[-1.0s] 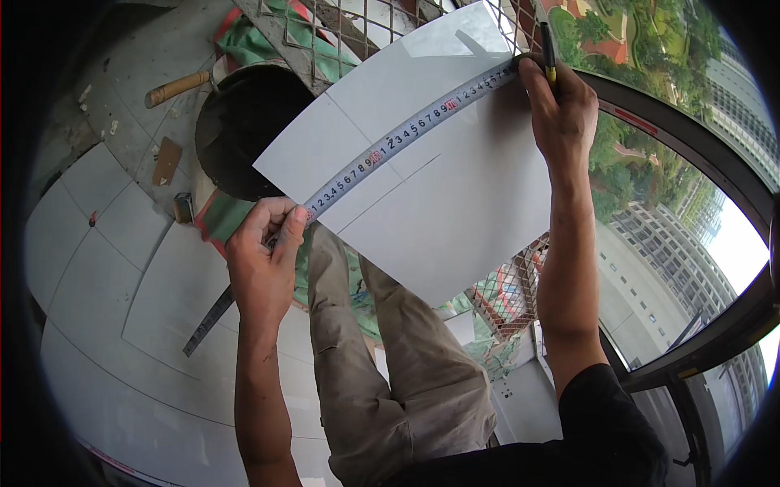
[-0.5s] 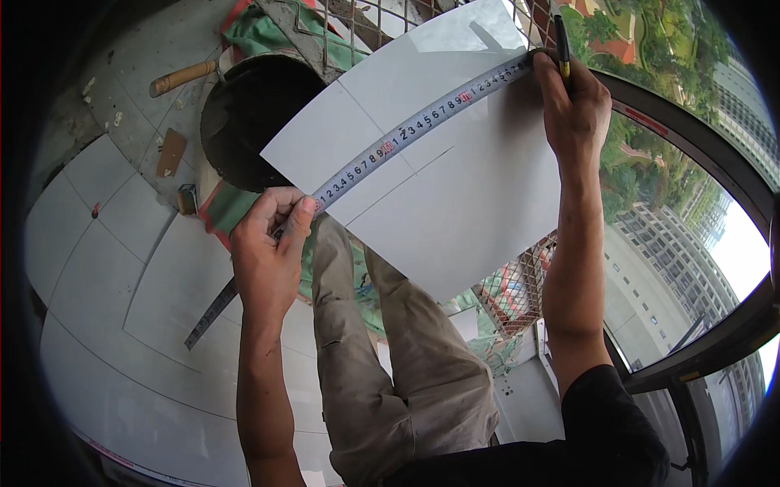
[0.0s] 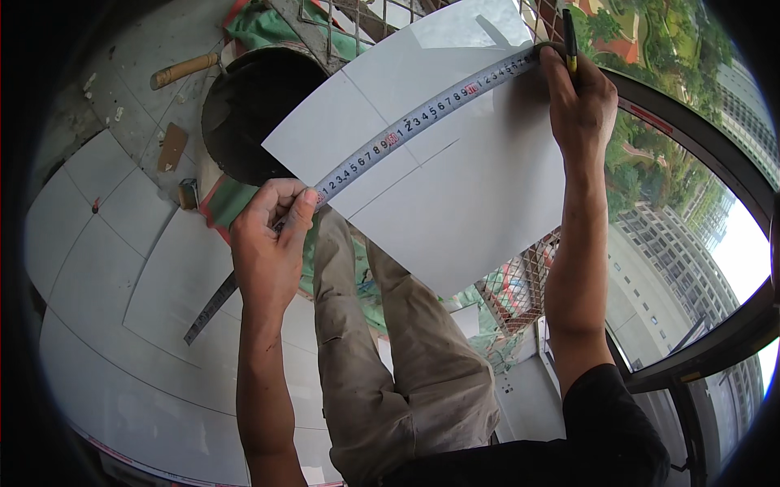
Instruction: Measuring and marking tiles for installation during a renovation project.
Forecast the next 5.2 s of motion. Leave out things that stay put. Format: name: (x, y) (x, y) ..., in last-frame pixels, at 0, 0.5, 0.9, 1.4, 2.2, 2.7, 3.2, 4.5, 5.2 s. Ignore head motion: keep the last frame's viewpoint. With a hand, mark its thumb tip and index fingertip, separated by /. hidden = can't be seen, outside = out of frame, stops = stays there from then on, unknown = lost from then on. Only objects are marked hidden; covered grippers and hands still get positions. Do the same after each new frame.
long metal ruler: (342, 178) (341, 180) (339, 177) (340, 180) hidden hidden hidden (540, 387) (524, 321)
yellow and black marker pen: (572, 54) (572, 54) (572, 53) (576, 55) outside hidden outside (538, 322) hidden
left hand: (312, 191)/(306, 201) (312, 191)/(306, 199) (311, 191)/(306, 198) (313, 190)/(308, 196) outside unknown
right hand: (548, 51)/(557, 74) (548, 50)/(558, 72) (548, 51)/(559, 75) (551, 53)/(561, 73) outside unknown

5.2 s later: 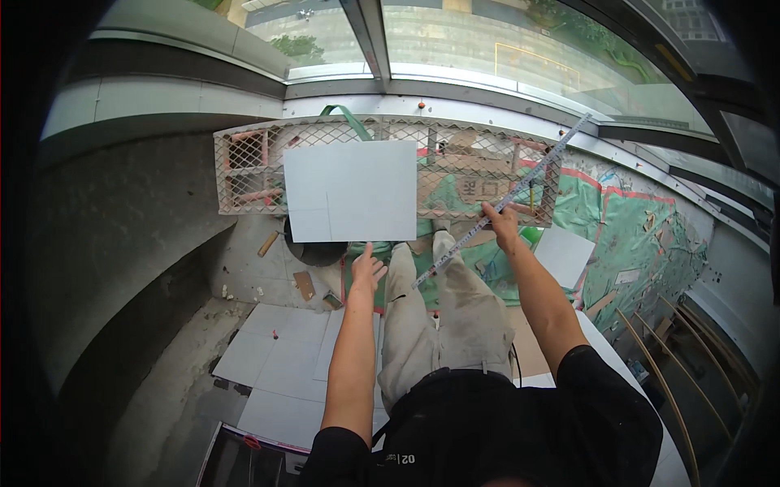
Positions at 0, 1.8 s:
white tile with marked lines: (351, 191) (543, 282)
left hand: (367, 241)/(368, 248) (550, 303)/(536, 294)
right hand: (474, 202)/(473, 210) (546, 366)/(541, 364)

